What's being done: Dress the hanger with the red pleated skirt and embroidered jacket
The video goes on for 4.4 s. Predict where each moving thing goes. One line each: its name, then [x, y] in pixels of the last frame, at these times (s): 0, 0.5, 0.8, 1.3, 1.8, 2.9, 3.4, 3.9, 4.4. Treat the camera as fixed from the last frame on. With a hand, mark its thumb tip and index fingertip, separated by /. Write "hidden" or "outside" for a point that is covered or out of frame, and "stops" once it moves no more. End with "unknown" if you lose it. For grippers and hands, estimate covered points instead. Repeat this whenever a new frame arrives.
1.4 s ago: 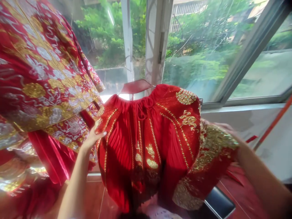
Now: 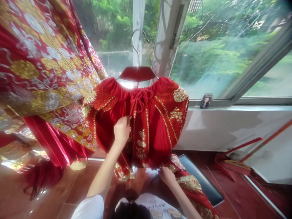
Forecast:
red jacket with gold embroidery: [192, 186] [194, 214] stops
red pleated skirt: [139, 125] [139, 129] [139, 132] [140, 128] [140, 127] stops
right hand: [161, 170]/[160, 171] [154, 116]/[148, 112] [143, 99]/[136, 88] [148, 135]/[135, 126] unknown

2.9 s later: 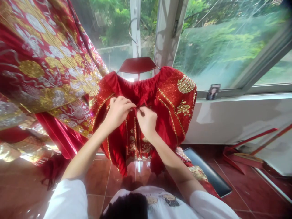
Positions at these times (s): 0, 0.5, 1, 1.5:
left hand: [129, 107]/[137, 108] [130, 109]/[137, 109] [126, 111]/[131, 110] [128, 113]/[132, 113]
right hand: [139, 110]/[136, 111] [138, 111]/[136, 111] [136, 131]/[137, 134] [134, 114]/[134, 119]

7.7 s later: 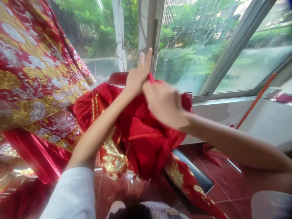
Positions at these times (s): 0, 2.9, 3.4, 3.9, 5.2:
red pleated skirt: [135, 131] [122, 130] [124, 133] [128, 132] [138, 130]
left hand: [144, 78]/[152, 55] [95, 80]/[84, 91] [95, 87]/[92, 97] [92, 86]/[96, 92] [150, 75]/[142, 80]
right hand: [149, 91]/[145, 94] [151, 82]/[154, 90] [150, 90]/[146, 89] [152, 87]/[152, 85] [170, 78]/[169, 76]

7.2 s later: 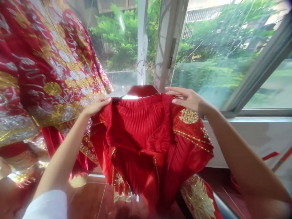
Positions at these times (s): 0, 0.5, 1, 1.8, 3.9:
red pleated skirt: [146, 143] [142, 141] [141, 143] [146, 143] [147, 130]
right hand: [170, 99]/[165, 92] [163, 94]/[165, 100] [169, 100]/[165, 97] [188, 116]/[185, 115] [157, 168]/[158, 165]

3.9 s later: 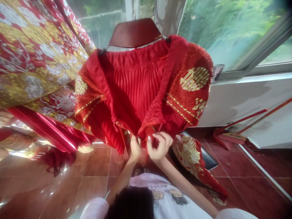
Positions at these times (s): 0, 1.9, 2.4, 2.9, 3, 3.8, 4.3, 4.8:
red pleated skirt: [141, 100] [141, 103] [140, 103] [140, 104] [140, 104] [132, 111] [141, 107] [147, 106]
right hand: [152, 137]/[153, 134] [132, 118]/[132, 113] [134, 113]/[132, 109] [139, 136]/[138, 142] [136, 136]/[136, 142] [142, 123]/[145, 130] [137, 134]/[138, 141] [130, 134]/[129, 138]

